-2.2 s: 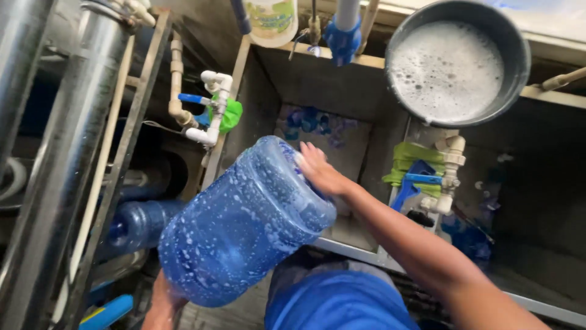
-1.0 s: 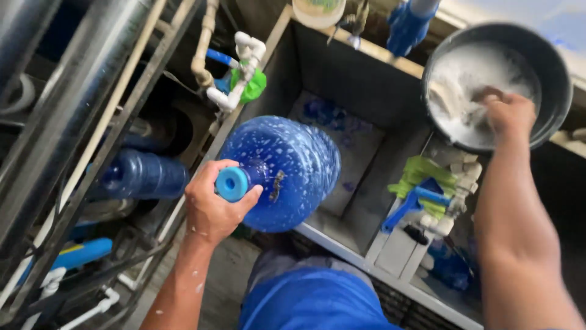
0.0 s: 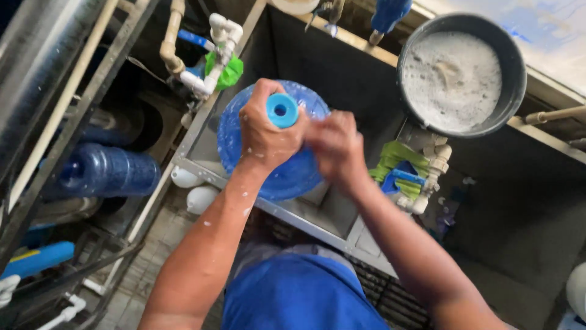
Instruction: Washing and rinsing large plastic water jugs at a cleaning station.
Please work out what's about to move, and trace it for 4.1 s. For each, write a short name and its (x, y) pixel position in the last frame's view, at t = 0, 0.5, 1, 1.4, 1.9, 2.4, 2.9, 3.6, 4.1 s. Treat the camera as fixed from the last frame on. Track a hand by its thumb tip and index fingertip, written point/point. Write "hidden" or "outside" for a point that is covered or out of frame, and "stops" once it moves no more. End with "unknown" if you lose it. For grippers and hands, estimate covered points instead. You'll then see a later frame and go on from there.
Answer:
light blue jug cap: (281, 110) (289, 119) (292, 122) (290, 121) (293, 123) (292, 120) (297, 119) (302, 111) (302, 110)
pinkish-brown scouring pad: (309, 128) (311, 153) (319, 122) (313, 154) (318, 127) (316, 137) (296, 174) (304, 156) (314, 146)
left hand: (302, 107)/(282, 98) (309, 114)/(291, 103) (312, 120)/(294, 109) (311, 118)/(295, 103) (313, 125)/(298, 113) (314, 122)/(297, 108) (316, 117)/(302, 102) (319, 120)/(309, 105) (319, 127)/(311, 108)
right hand: (311, 148)/(302, 135) (316, 160)/(303, 154) (320, 157)/(310, 148) (318, 170)/(307, 162) (315, 158)/(309, 147) (325, 163)/(319, 152) (321, 162)/(311, 154) (311, 167)/(301, 161) (308, 163)/(303, 153)

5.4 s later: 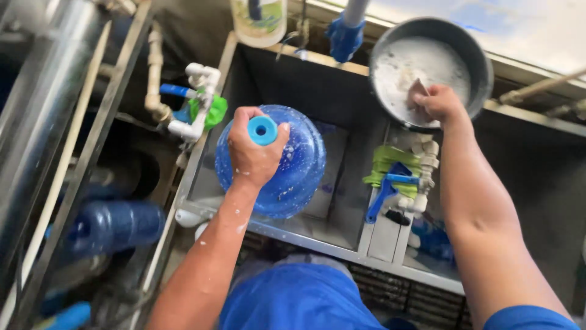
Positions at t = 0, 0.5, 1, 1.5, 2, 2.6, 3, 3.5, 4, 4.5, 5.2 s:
large blue plastic water jug: (273, 161) (273, 169) (270, 179) (259, 187) (254, 186) (249, 181) (236, 181) (256, 186) (266, 184) (263, 177) (259, 181)
light blue jug cap: (262, 130) (263, 133) (268, 137) (262, 145) (262, 151) (251, 138) (229, 137) (266, 164) (285, 165) (274, 152) (274, 155)
pinkish-brown scouring pad: (417, 93) (370, 111) (303, 124) (295, 152) (295, 158) (258, 212) (269, 184) (309, 150) (303, 214) (309, 159) (289, 189)
left hand: (286, 124)/(262, 118) (289, 125)/(262, 123) (299, 124)/(264, 122) (296, 140)/(262, 134) (293, 148)/(262, 138) (280, 134)/(248, 127) (261, 132)/(231, 130) (288, 161)/(265, 151) (306, 165)/(288, 151) (300, 154)/(278, 143) (299, 149)/(277, 137)
right hand: (422, 95)/(422, 97) (373, 105)/(371, 100) (301, 164)/(296, 144) (302, 176)/(297, 172) (300, 187)/(289, 185) (268, 229)/(261, 230) (270, 197)/(271, 191) (298, 164)/(328, 130) (296, 197)/(317, 136) (302, 182)/(307, 174) (303, 190)/(293, 185)

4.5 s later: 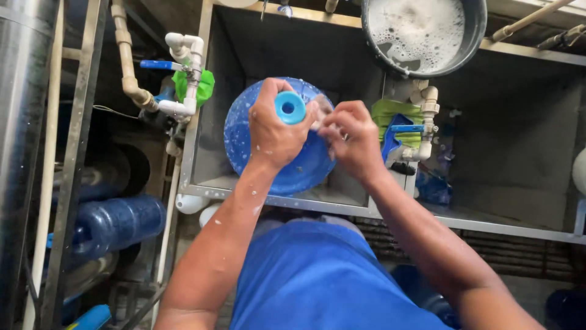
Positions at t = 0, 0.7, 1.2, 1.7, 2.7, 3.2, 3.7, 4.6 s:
large blue plastic water jug: (281, 137) (277, 141) (276, 134) (276, 154) hidden hidden (290, 148) (268, 145)
light blue jug cap: (288, 108) (289, 111) (283, 104) (253, 170) hidden hidden hidden hidden
pinkish-brown scouring pad: (321, 114) (306, 148) (296, 153) (295, 121) hidden hidden hidden hidden
left hand: (316, 107)/(291, 98) (314, 101)/(289, 91) (308, 104)/(285, 93) (279, 172)/(268, 154) unknown
right hand: (317, 139)/(322, 130) (320, 147)/(309, 142) (314, 145)/(310, 139) (290, 157)/(280, 138) (270, 166)/(265, 144) (308, 133)/(306, 120) (251, 144)/(252, 118) (308, 102)/(304, 92)

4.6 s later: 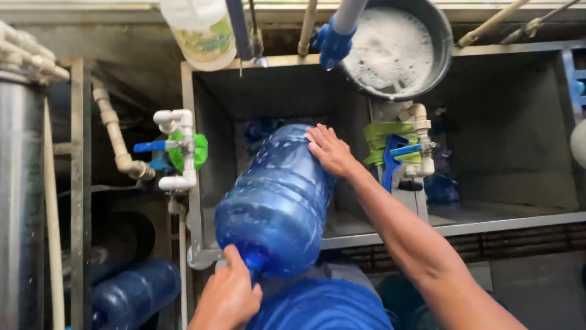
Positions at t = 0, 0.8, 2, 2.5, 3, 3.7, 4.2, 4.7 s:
large blue plastic water jug: (277, 202) (294, 216) (275, 249) (283, 263) (284, 260) (268, 261) (268, 244) (268, 225)
pinkish-brown scouring pad: hidden (304, 137) (327, 180) (316, 219) (301, 201) (325, 211) (302, 196) (321, 134)
left hand: (258, 283)/(228, 251) (283, 305)/(282, 304) (232, 318)/(219, 303) (238, 329)/(228, 323) (233, 324)/(224, 315) outside/(223, 314) unknown
right hand: (306, 151)/(300, 141) (288, 173)/(280, 162) (372, 187)/(326, 172) (353, 216)/(321, 226) (327, 199)/(306, 206) (370, 218)/(338, 191) (355, 198)/(314, 182) (358, 145)/(350, 134)

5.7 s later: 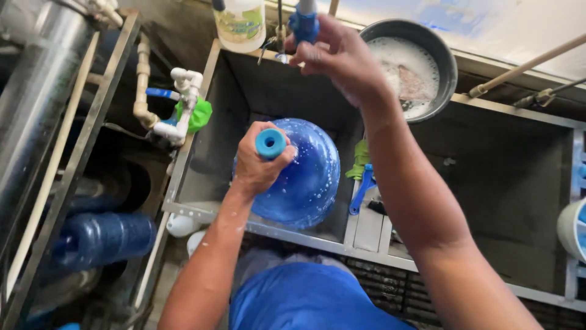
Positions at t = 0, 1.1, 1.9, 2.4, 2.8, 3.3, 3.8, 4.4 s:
large blue plastic water jug: (288, 172) (272, 167) (288, 166) (305, 184) (298, 188) (297, 171) (295, 165) (295, 165)
light blue jug cap: (270, 143) hidden (525, 236) outside stops
blue plastic pipe nozzle: (303, 27) (303, 35) (303, 35) (303, 35) (303, 35) (303, 35) (302, 6) hidden
left hand: (294, 149)/(281, 137) (326, 168)/(321, 133) (319, 156)/(308, 140) (309, 167)/(292, 156) (302, 189)/(295, 176) (320, 161)/(305, 142) (325, 8)/(312, 5) (309, 66)/(315, 54)
right hand: (301, 57)/(294, 30) (318, 139)/(319, 146) outside outside (433, 132)/(432, 127) (348, 101)/(353, 83) outside (263, 3)/(278, 14)

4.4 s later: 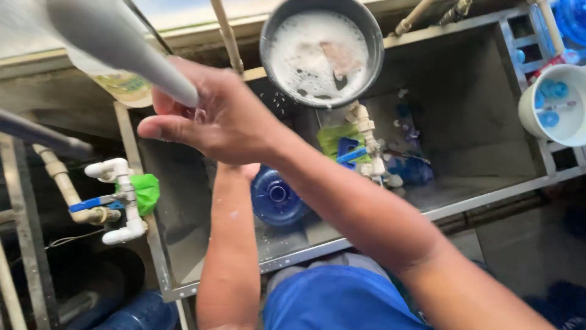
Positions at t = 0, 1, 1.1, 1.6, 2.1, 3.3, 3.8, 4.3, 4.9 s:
large blue plastic water jug: (279, 194) (289, 189) (290, 193) (278, 200) (241, 213) (207, 161) (217, 170) (221, 180) (215, 187)
blue plastic pipe nozzle: hidden (396, 182) (389, 209) (382, 213) (375, 211) stops
left hand: (238, 111)/(237, 92) (298, 196)/(279, 179) (297, 199)/(279, 184) (255, 199)/(255, 217) (235, 309)/(228, 307) (205, 167)/(180, 164) (216, 174)/(191, 171) (221, 173)/(204, 166) (219, 156)/(217, 153)
right hand: (150, 117)/(175, 112) (393, 192)/(397, 176) (385, 214)/(389, 199) (378, 220)/(390, 200) (308, 168)/(299, 182) (232, 136)/(243, 130) (246, 153)/(253, 149) (250, 171)/(261, 148) (239, 161)/(243, 137)

